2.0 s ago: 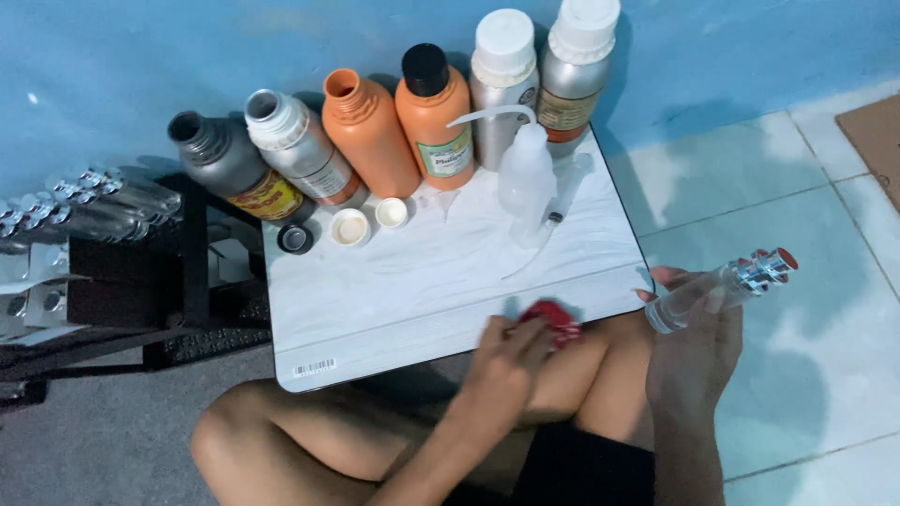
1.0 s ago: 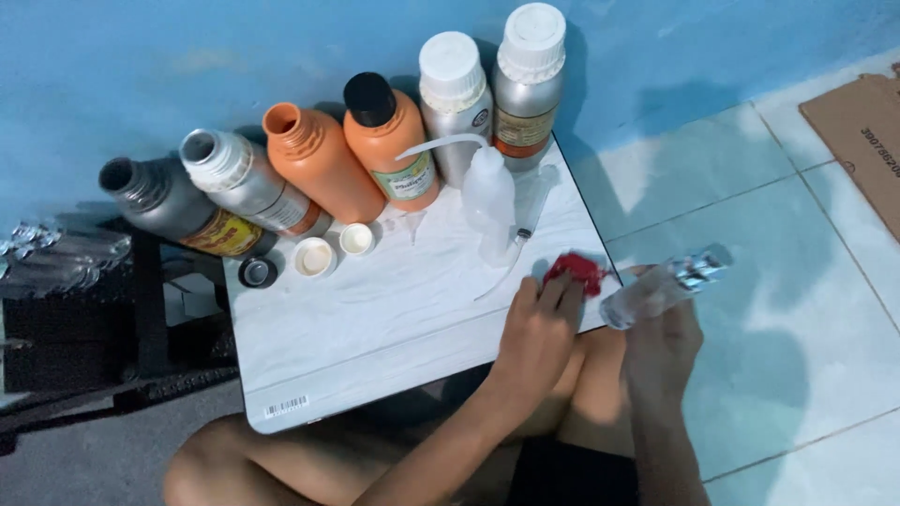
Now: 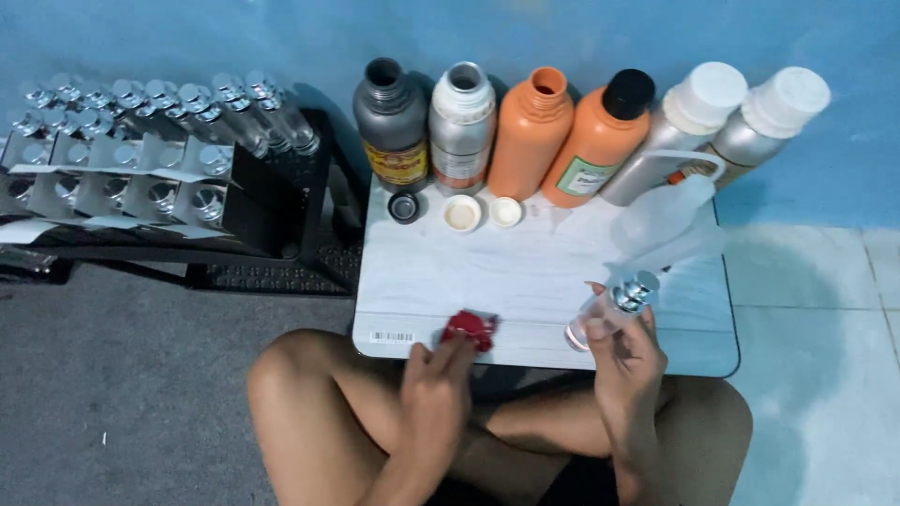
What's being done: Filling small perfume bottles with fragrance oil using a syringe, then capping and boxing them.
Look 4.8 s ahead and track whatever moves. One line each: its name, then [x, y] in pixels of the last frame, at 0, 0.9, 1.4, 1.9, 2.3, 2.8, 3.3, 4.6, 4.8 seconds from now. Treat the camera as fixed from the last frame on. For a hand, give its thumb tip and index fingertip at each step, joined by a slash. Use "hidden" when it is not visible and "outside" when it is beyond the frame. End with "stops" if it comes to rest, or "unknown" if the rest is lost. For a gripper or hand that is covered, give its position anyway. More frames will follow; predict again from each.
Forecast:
red patterned cloth: [470, 330] [500, 262] [413, 236] [464, 305] [522, 348] hidden hidden [498, 447] [498, 447]
clear perfume bottle with silver cap: [612, 309] [606, 301] [614, 303] [545, 274] [539, 272] stops
left hand: [457, 364]/[469, 342] [487, 289]/[499, 269] [405, 266]/[412, 246] [453, 340]/[467, 314] [520, 385]/[530, 359] [543, 441]/[544, 429] [500, 493]/[502, 467] [267, 257]/[246, 236] [255, 261]/[238, 243]
right hand: [587, 325]/[591, 300] [577, 311]/[586, 296] [584, 315]/[594, 294] [532, 287]/[547, 261] [527, 303]/[557, 266] [539, 428]/[542, 399] [470, 410]/[483, 381] [259, 269]/[274, 249] [253, 267]/[271, 248]

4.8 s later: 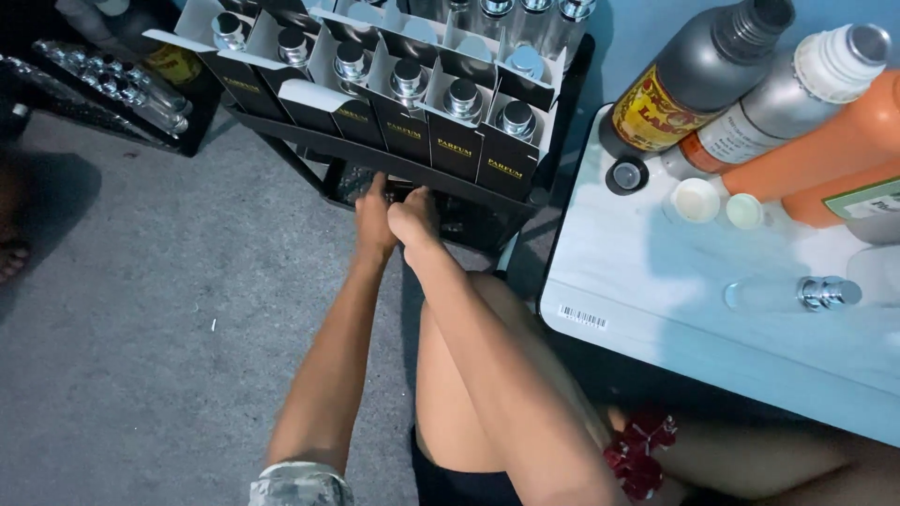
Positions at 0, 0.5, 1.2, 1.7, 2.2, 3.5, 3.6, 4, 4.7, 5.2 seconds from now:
small black perfume box: hidden [394, 211] [570, 311] [777, 299] [728, 299] [765, 316] [769, 314] [762, 311] [750, 309] [761, 320]
left hand: [406, 200]/[391, 174] [395, 240]/[375, 209] [579, 376]/[533, 320] [844, 319]/[845, 312] [732, 294]/[747, 261] [858, 358]/[875, 334] [850, 355]/[881, 334] [832, 330]/[830, 308] [814, 337]/[798, 279] [858, 345]/[853, 330]
right hand: [406, 205]/[419, 189] [386, 255]/[406, 225] [610, 436]/[597, 320] [671, 329]/[703, 291] [677, 321]/[707, 271] [692, 321]/[732, 268] [699, 320]/[735, 268] [691, 324]/[731, 270] stops

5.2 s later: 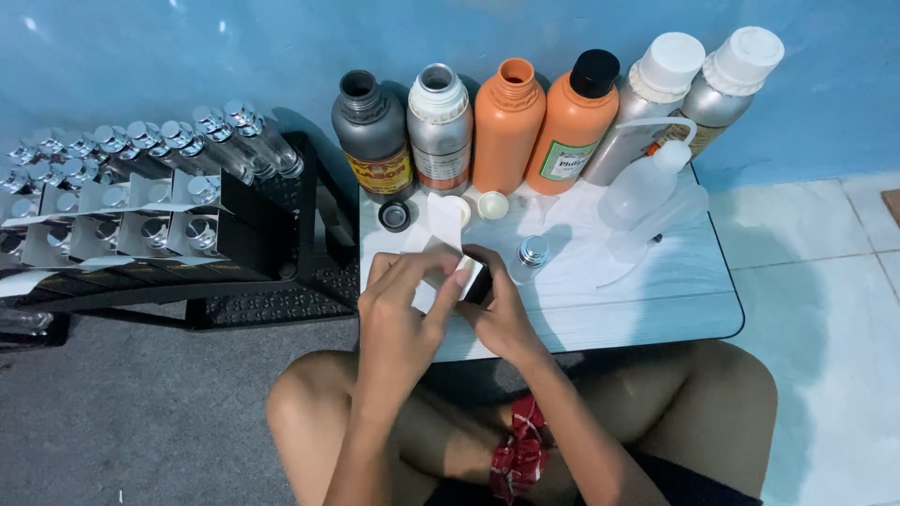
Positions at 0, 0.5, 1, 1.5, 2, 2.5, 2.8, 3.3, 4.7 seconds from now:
small black perfume box: [461, 275] [460, 276] [450, 293] [452, 291] [446, 293] [436, 307] [437, 310] [434, 304] [448, 309]
left hand: [466, 274]/[462, 265] [457, 282]/[452, 277] [433, 304]/[438, 278] [440, 316]/[445, 286] [402, 276]/[416, 260] [397, 272]/[403, 280] [391, 277]/[398, 247] [386, 260]/[396, 256] [435, 300]/[433, 287]
right hand: [451, 299]/[465, 246] [453, 306]/[457, 252] [458, 322]/[455, 292] [458, 323]/[455, 292] [455, 321]/[451, 291] [454, 339]/[447, 306] stops

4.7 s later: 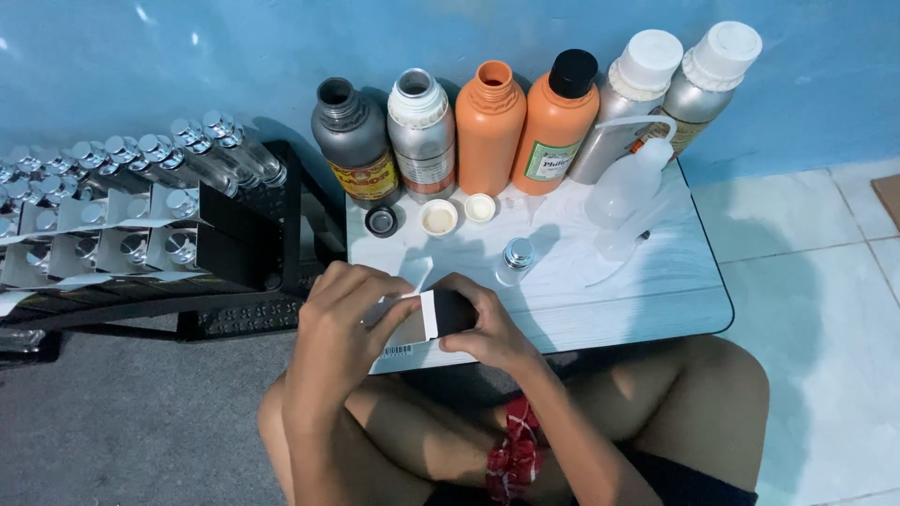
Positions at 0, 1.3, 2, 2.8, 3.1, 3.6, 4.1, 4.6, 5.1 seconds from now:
clear perfume bottle with silver cap: [515, 260] [515, 260] [515, 260] [515, 260] [515, 260] [515, 260] [516, 261] [513, 262] [549, 271]
small black perfume box: [430, 313] [430, 299] [435, 277] [429, 291] [438, 296] [468, 285] [472, 279] stops
left hand: [414, 305]/[411, 292] [390, 290]/[384, 272] [400, 306]/[401, 232] [467, 304]/[403, 245] [482, 322]/[382, 261] [489, 315]/[454, 275] [486, 319]/[452, 267] stops
right hand: [440, 344]/[430, 304] [449, 342]/[441, 304] [445, 325]/[439, 272] [437, 333]/[447, 290] [454, 352]/[469, 294] [519, 335]/[538, 301] [514, 282]/[525, 242] [512, 288]/[523, 246] [544, 263]/[549, 259]

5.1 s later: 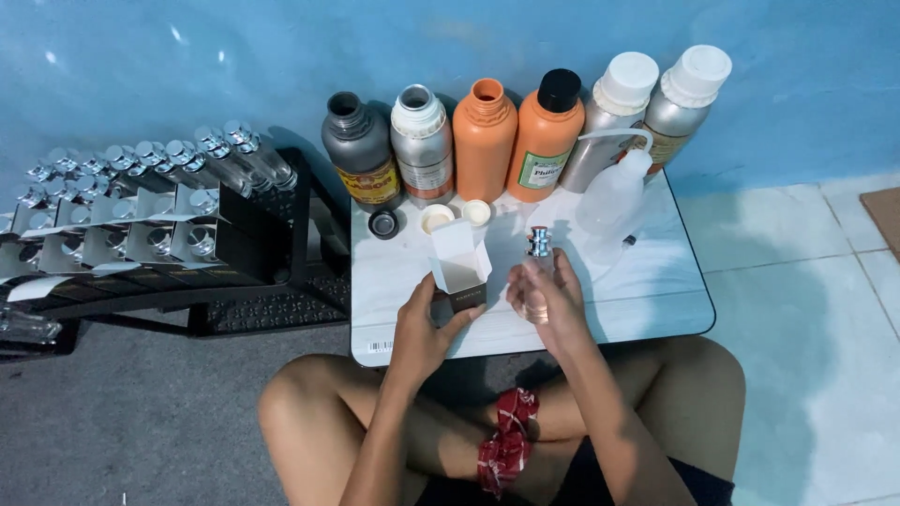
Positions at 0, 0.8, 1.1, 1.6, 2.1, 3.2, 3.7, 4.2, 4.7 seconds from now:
clear perfume bottle with silver cap: [537, 273] [533, 270] [533, 279] [521, 279] [517, 261] [469, 281] [482, 271] [484, 271] [483, 281]
small black perfume box: [461, 273] [462, 272] [461, 272] [465, 272] [462, 282] [464, 283] [478, 281] [486, 280] [484, 289]
left hand: [477, 316]/[449, 266] [477, 315]/[450, 267] [476, 316]/[449, 267] [479, 319]/[450, 268] [474, 318]/[449, 266] [468, 318]/[442, 265] [486, 325]/[456, 284] [479, 315]/[462, 288] [475, 313]/[460, 275]
right hand: [530, 262]/[535, 259] [540, 260]/[526, 252] [537, 264]/[537, 255] [519, 277]/[510, 270] [494, 279]/[512, 236] [444, 316]/[496, 244] [484, 304]/[487, 263] [514, 282]/[497, 257] [509, 279]/[487, 252]

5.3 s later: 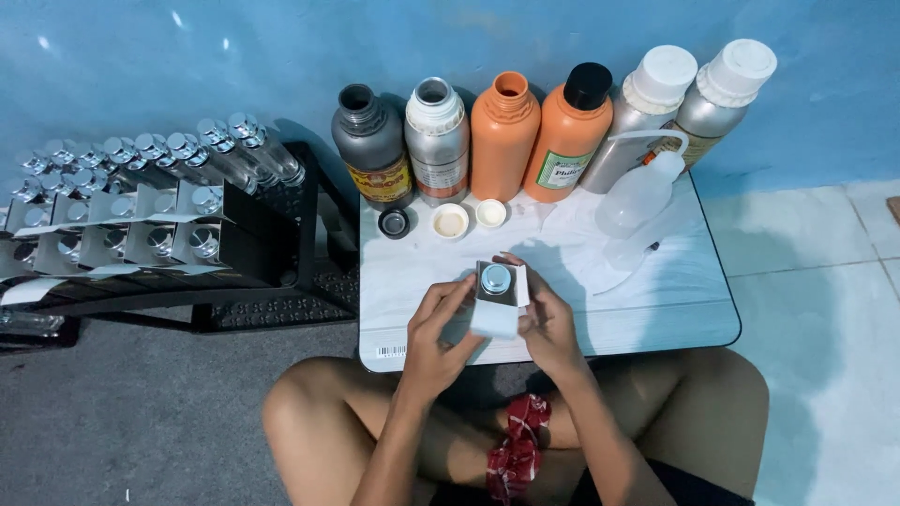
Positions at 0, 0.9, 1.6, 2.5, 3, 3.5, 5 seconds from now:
clear perfume bottle with silver cap: [495, 278] [459, 260] [244, 142] [228, 162] [223, 159] hidden hidden
small black perfume box: [496, 294] [455, 278] [245, 152] [232, 169] [225, 164] hidden hidden
left hand: [488, 321]/[474, 275] [359, 324]/[373, 306] [134, 99]/[174, 142] [180, 174]/[187, 163] [162, 161]/[171, 161] [79, 169]/[81, 165] [196, 233]/[159, 172]
right hand: [526, 318]/[521, 281] [449, 310]/[457, 259] [263, 181]/[286, 126] [276, 191]/[264, 140] [280, 194]/[258, 138] [135, 146]/[102, 131] [254, 228]/[266, 205]

